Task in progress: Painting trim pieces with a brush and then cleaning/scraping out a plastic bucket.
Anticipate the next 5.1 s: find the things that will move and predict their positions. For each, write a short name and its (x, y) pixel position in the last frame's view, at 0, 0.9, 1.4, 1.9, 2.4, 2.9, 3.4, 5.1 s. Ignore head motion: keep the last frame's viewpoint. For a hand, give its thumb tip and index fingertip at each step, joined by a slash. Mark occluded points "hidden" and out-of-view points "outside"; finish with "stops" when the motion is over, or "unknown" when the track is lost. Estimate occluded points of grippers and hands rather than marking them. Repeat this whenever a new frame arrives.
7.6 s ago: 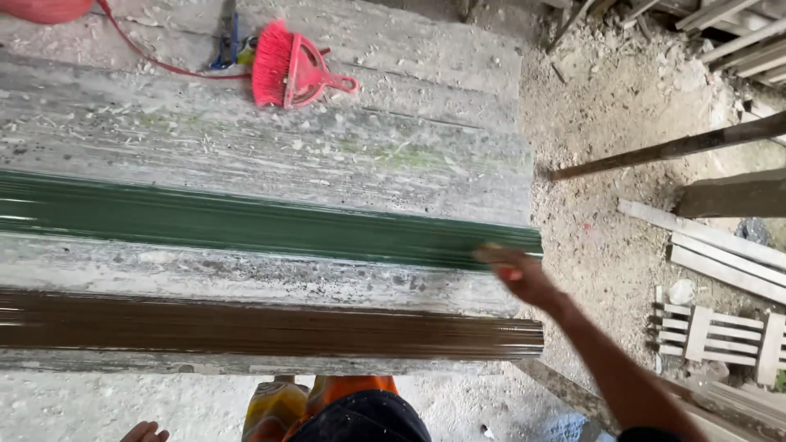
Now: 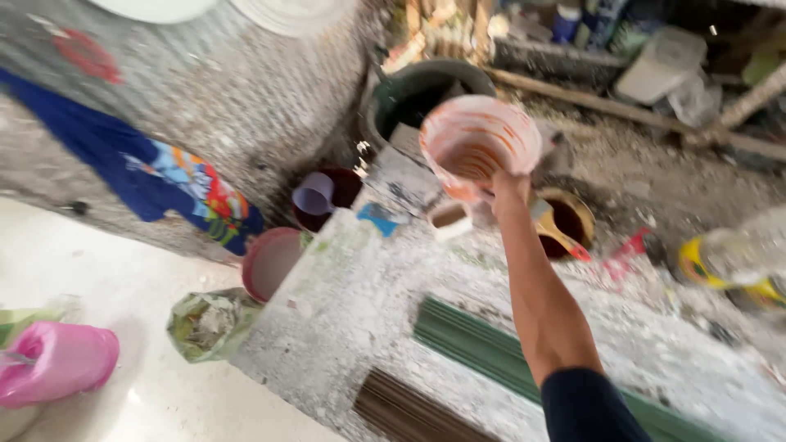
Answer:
orange plastic bucket: (480, 145) (280, 311) (146, 422) outside outside outside outside (145, 294)

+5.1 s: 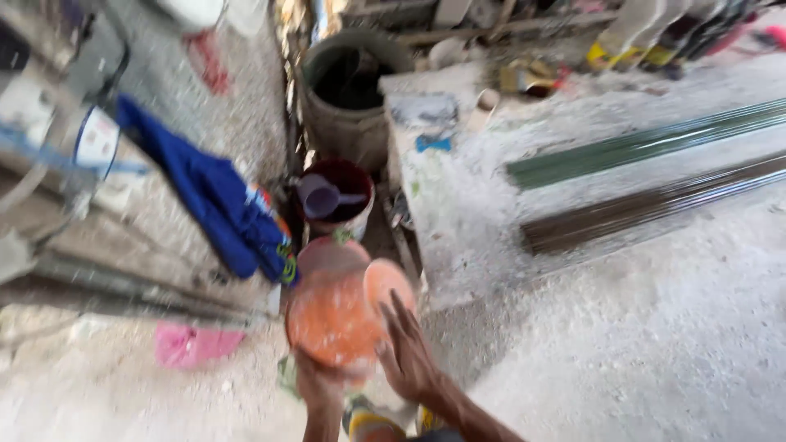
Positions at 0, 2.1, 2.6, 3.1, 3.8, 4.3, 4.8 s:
orange plastic bucket: (348, 314) hidden hidden (445, 241) (479, 241) (489, 243) (490, 247)
metal putty scraper: hidden (596, 88) (577, 91) (584, 178) (458, 262) (450, 283) (442, 301)
right hand: (379, 338)/(385, 294) (571, 120)/(576, 122) (572, 106)/(578, 109) (585, 215)/(571, 224) (465, 292)/(459, 287) (473, 288)/(473, 285) (460, 296)/(454, 279)

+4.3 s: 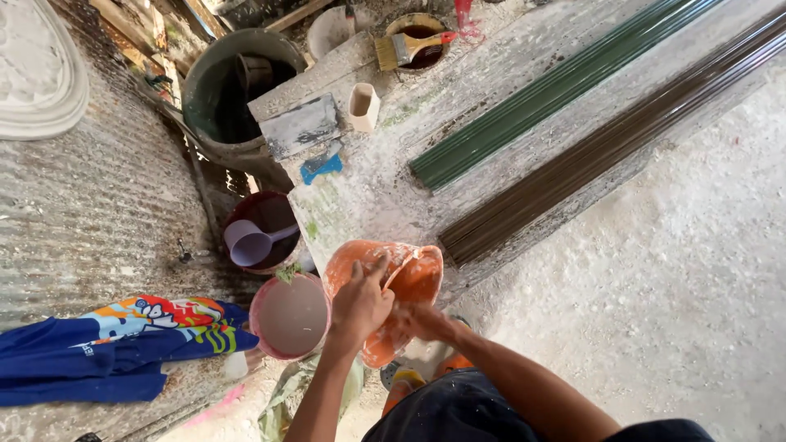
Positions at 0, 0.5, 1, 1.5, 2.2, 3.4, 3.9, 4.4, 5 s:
orange plastic bucket: (384, 292) (386, 297) (364, 318) (375, 303) (379, 292) (387, 279) (381, 287) (382, 282) (359, 285)
metal putty scraper: (370, 330) (369, 349) (368, 368) (381, 344) (393, 357) (410, 325) (405, 318) (413, 333) (433, 285)
left hand: (386, 295)/(390, 256) (391, 300)/(392, 260) (350, 370)/(325, 341) (363, 364)/(329, 338) (373, 350)/(334, 323) (386, 329)/(352, 295) (369, 344)/(335, 320) (373, 342)/(338, 314) (328, 326)/(318, 305)
right hand: (404, 320)/(405, 314) (396, 328)/(387, 310) (372, 351)/(370, 357) (391, 342)/(395, 336) (409, 351)/(405, 354) (435, 333)/(439, 329) (432, 353)/(428, 337) (444, 357)/(444, 341) (442, 320)/(443, 306)

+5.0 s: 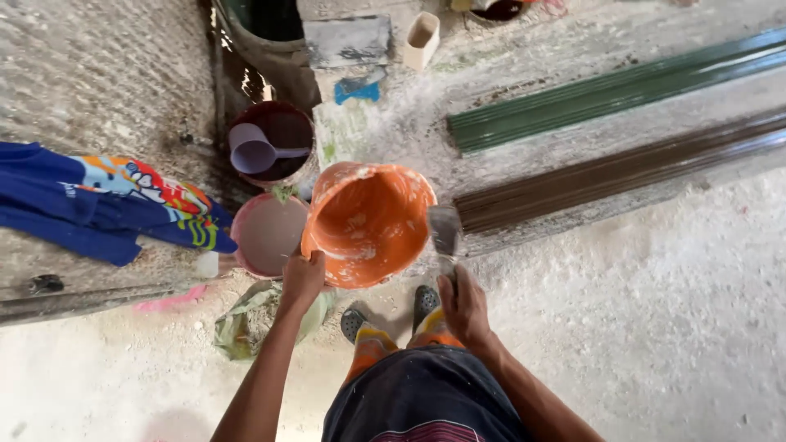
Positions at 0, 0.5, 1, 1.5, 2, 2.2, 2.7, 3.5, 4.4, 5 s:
orange plastic bucket: (368, 225) (303, 234) (253, 259) (247, 309) (251, 330) (253, 321) (281, 286) (374, 256) (385, 233) (372, 241)
metal putty scraper: (446, 246) (378, 284) (361, 257) (317, 278) (334, 241) (316, 276) (375, 201) (361, 277) (407, 266) (385, 285)
left hand: (328, 254)/(321, 232) (266, 285)/(271, 277) (269, 312)/(269, 306) (283, 353)/(283, 343) (281, 366)/(281, 358) (285, 362)/(287, 362) (291, 351)/(296, 350) (341, 289)/(317, 250) (365, 275)/(335, 259) (367, 281)/(333, 272)
right hand: (438, 283)/(443, 270) (411, 313)/(409, 302) (381, 303)/(381, 288) (357, 307)/(360, 312) (350, 273)/(357, 268) (347, 293)/(343, 278) (390, 242)/(400, 249) (383, 288)/(390, 284) (405, 295)/(409, 289) (396, 296)/(407, 298)

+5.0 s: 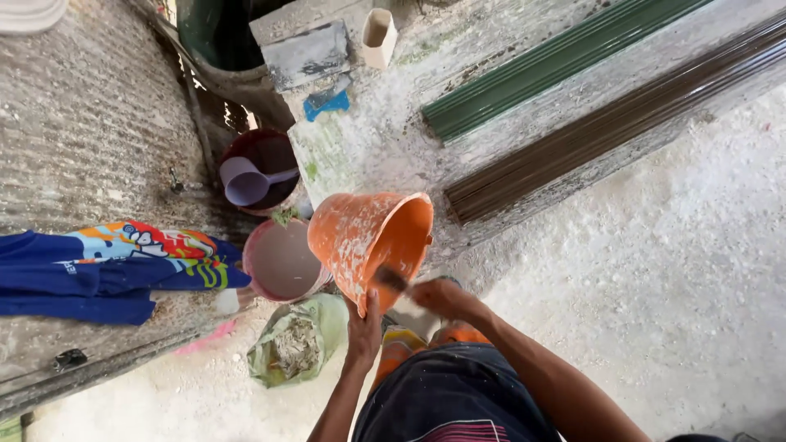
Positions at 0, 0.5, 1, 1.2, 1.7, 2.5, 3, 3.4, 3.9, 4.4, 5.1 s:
orange plastic bucket: (371, 246) (369, 245) (368, 245) (367, 242) (375, 239) (362, 244) (357, 246) (353, 254) (354, 254) (353, 251) (362, 248)
metal putty scraper: (397, 284) (399, 275) (402, 270) (398, 286) (418, 263) (403, 258) (361, 289) (355, 274) (372, 242) (361, 297) (368, 244)
left hand: (373, 286)/(340, 283) (368, 292)/(333, 277) (365, 284)/(333, 279) (360, 280)/(332, 273) (357, 282)/(333, 273) (360, 294)/(331, 288) (354, 295)/(318, 285) (351, 302)/(317, 293) (348, 297)/(307, 283) (355, 305)/(315, 289) (342, 302)/(306, 279)
right hand: (410, 292)/(421, 292) (427, 285)/(420, 275) (425, 290)/(411, 274) (427, 301)/(419, 287) (428, 294)/(429, 270) (415, 280)/(403, 266) (376, 300)/(369, 299) (375, 285)/(368, 274) (380, 264)/(376, 247) (357, 289)/(347, 291) (372, 271)/(372, 258)

